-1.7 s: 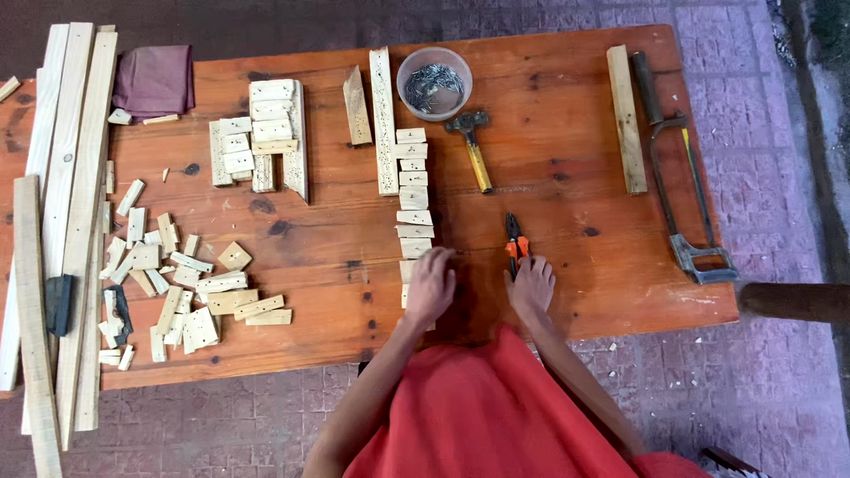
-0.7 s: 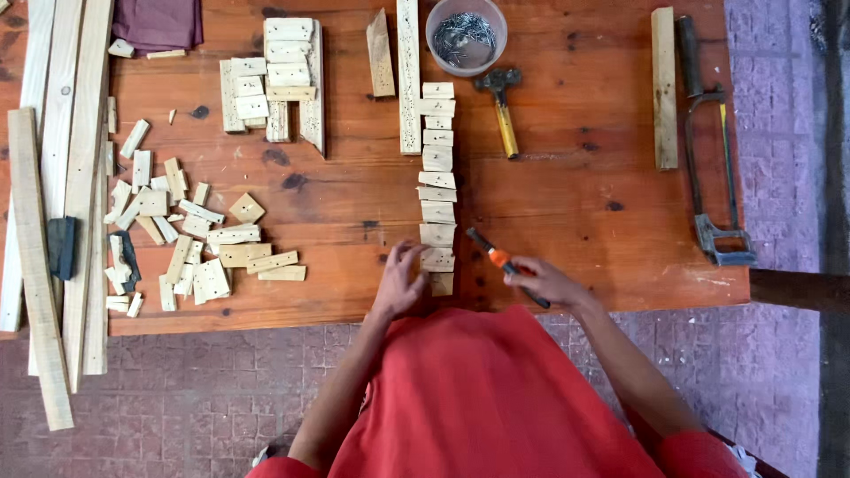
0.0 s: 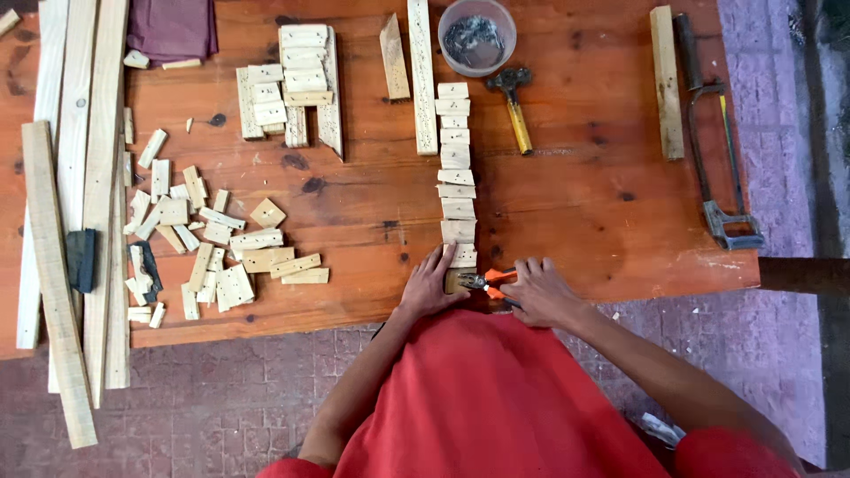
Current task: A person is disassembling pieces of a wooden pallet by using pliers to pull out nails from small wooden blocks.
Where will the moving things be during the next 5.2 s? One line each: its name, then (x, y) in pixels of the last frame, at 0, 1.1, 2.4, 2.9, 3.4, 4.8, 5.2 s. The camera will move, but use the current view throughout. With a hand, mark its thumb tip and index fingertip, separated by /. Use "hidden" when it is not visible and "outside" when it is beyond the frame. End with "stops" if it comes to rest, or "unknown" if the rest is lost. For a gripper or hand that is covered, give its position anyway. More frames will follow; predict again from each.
orange and black pliers: (494, 283) (497, 283) (495, 289) (491, 285) (492, 281) (490, 282) (481, 270)
right hand: (515, 309)/(509, 293) (516, 307)/(512, 290) (499, 306)/(508, 305) (503, 302)/(508, 296) (508, 298)/(509, 288) (505, 301)/(509, 293) (500, 269)/(501, 267)

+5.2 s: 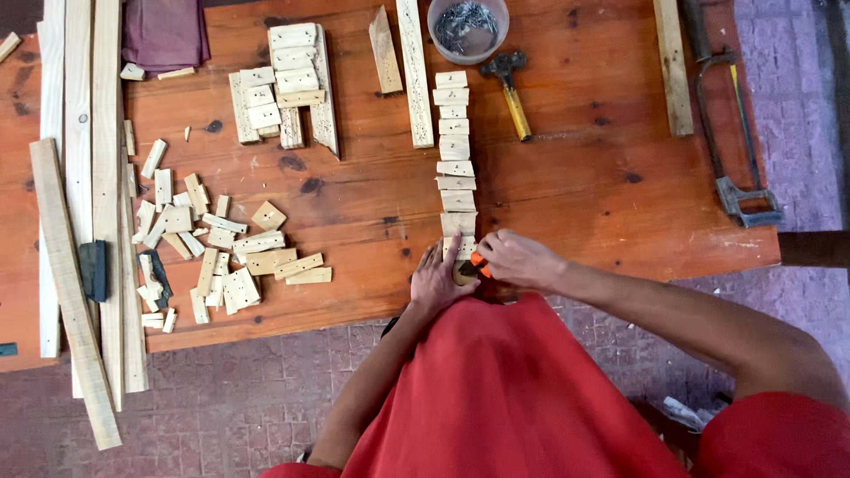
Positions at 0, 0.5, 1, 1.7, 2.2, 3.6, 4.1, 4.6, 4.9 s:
orange and black pliers: (481, 263) (487, 275) (481, 267) (490, 288) (489, 285) (493, 273) (466, 276) (461, 281) (460, 280)
small tan wooden block: (462, 272) (463, 274) (462, 274) (463, 274) (463, 274) (429, 248) (414, 235) (399, 227) (394, 229)
left hand: (479, 288)/(458, 232) (479, 286)/(457, 231) (481, 286)/(459, 232) (476, 290)/(458, 234) (472, 292)/(458, 234) (408, 240)/(451, 232) (408, 227)/(429, 240) (389, 218)/(417, 229) (377, 212)/(410, 222)
right hand: (500, 261)/(501, 258) (502, 293)/(507, 285) (500, 271)/(501, 269) (483, 284)/(497, 294) (488, 305)/(503, 302) (506, 274)/(510, 287) (468, 290)/(463, 295) (459, 301)/(448, 295) (459, 300)/(451, 281)

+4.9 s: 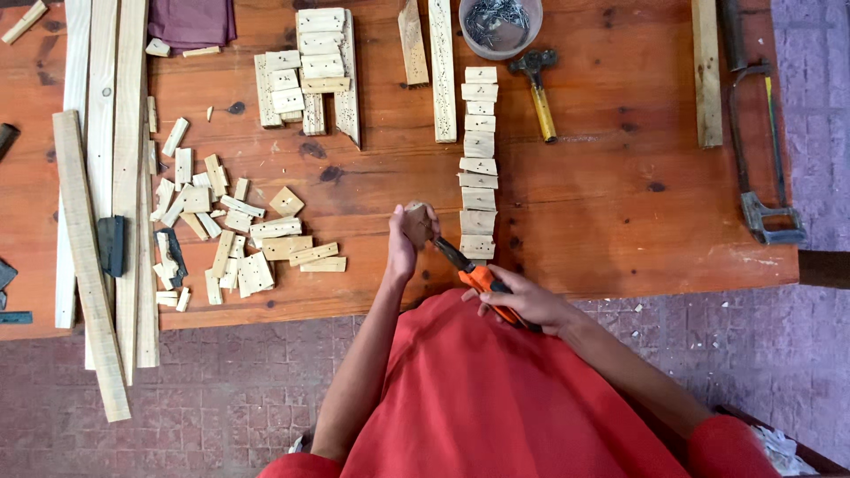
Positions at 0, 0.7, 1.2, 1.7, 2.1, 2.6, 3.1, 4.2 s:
orange and black pliers: (481, 279) (469, 269) (470, 267) (471, 278) (471, 279) (469, 277) (464, 276) (464, 252)
small tan wooden block: (417, 223) (425, 226) (423, 229) (432, 226) (434, 227) (433, 224) (430, 223) (418, 213)
left hand: (401, 205)/(433, 217) (410, 214)/(447, 215) (408, 211)/(438, 212) (426, 202)/(453, 219) (432, 204)/(454, 222) (432, 202)/(453, 219) (433, 209)/(446, 224) (411, 197)/(433, 214)
right hand: (480, 299)/(472, 280) (480, 279)/(478, 279) (477, 274)/(472, 281) (472, 305)/(462, 299) (478, 316)/(463, 303) (476, 315)/(464, 300) (470, 311)/(455, 301) (478, 280)/(477, 252)

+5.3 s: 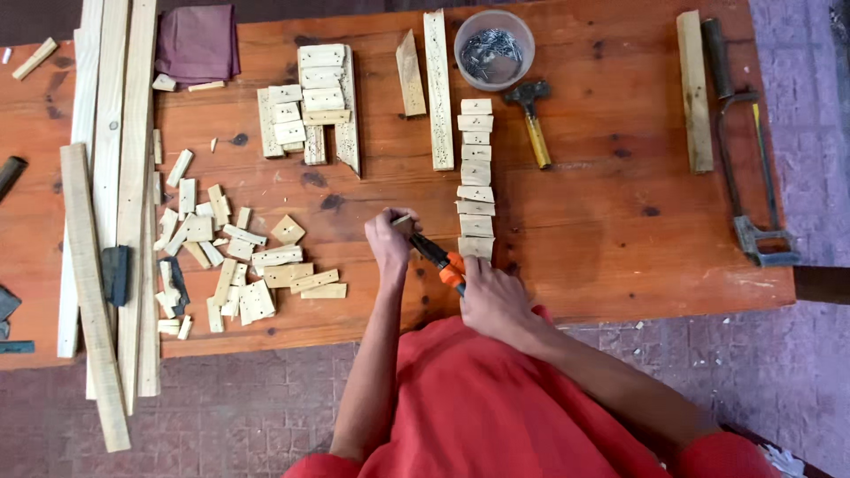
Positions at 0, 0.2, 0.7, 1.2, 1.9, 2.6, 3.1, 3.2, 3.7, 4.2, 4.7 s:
orange and black pliers: (453, 271) (454, 264) (464, 270) (470, 257) (472, 255) (470, 254) (460, 259) (462, 259) (461, 261) (442, 269) (431, 276)
left hand: (391, 208)/(418, 217) (389, 202)/(415, 212) (389, 205)/(411, 214) (382, 208)/(410, 212) (386, 208)/(415, 214) (384, 209)/(418, 214) (375, 218)/(408, 219) (375, 217)/(409, 219) (374, 213)/(414, 218) (365, 223)/(407, 212) (365, 233)/(394, 214)
right hand: (465, 300)/(468, 270) (468, 291)/(469, 257) (474, 297)/(465, 273) (490, 282)/(480, 236) (490, 282)/(483, 243) (475, 283)/(476, 261) (469, 279)/(471, 247) (468, 280)/(471, 237) (461, 286)/(470, 256) (443, 294)/(452, 277) (428, 301)/(432, 291)

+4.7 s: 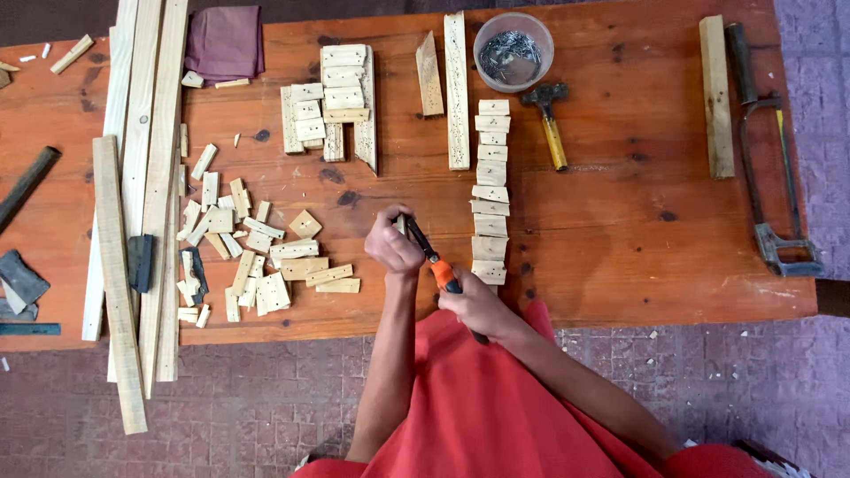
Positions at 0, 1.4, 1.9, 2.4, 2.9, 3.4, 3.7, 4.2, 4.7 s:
orange and black pliers: (444, 275) (506, 259) (522, 256) (507, 267) (502, 270) (494, 270) (491, 265) (491, 267) (478, 275)
small tan wooden block: (402, 226) (464, 308) (448, 264) (443, 259) (449, 261) (448, 249) (448, 250) (451, 252) (441, 248)
left hand: (382, 229)/(410, 212) (473, 246)/(493, 280) (424, 215)/(473, 224) (404, 221)/(443, 219) (420, 225)/(458, 227) (426, 238)/(449, 220) (423, 237)/(448, 222) (427, 237)/(455, 224) (422, 227)/(452, 229)
right hand: (440, 299)/(444, 290) (499, 264)/(513, 242) (542, 276)/(530, 237) (522, 298)/(514, 254) (514, 299)/(512, 258) (497, 292)/(506, 263) (500, 291)/(503, 248) (496, 292)/(504, 257) (478, 301)/(487, 271)

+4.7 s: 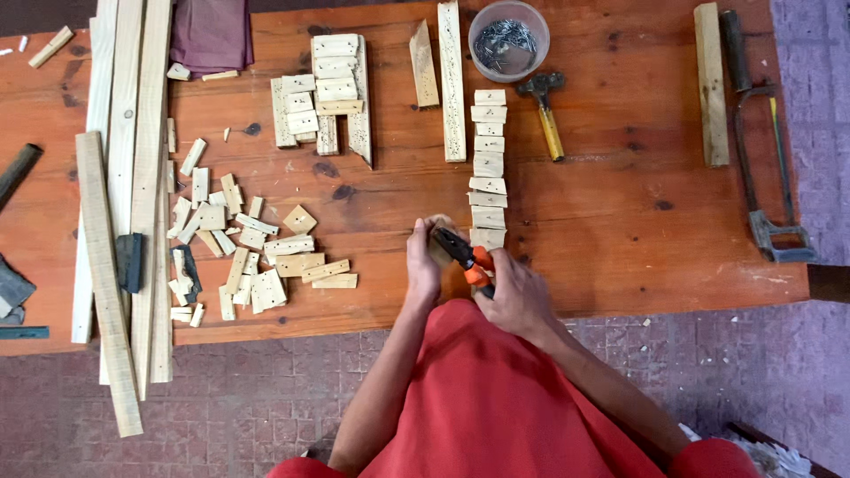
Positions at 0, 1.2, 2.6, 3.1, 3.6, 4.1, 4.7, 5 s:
orange and black pliers: (478, 267) (472, 284) (477, 267) (478, 274) (485, 276) (494, 289) (478, 285) (484, 298)
small tan wooden block: (441, 240) (438, 253) (432, 254) (432, 255) (427, 252) (438, 265) (431, 243) (437, 256)
left hand: (421, 219)/(451, 220) (431, 238)/(446, 230) (409, 232)/(442, 225) (399, 248)/(432, 224) (394, 243)/(424, 223) (433, 247)/(463, 248) (405, 218)/(442, 234) (435, 229)/(458, 247)
right hand: (479, 292)/(487, 262) (471, 315)/(473, 294) (485, 288)/(487, 243) (488, 309)/(483, 256) (494, 307)/(490, 260) (500, 314)/(498, 288) (481, 309)/(485, 284) (486, 320)/(483, 304)

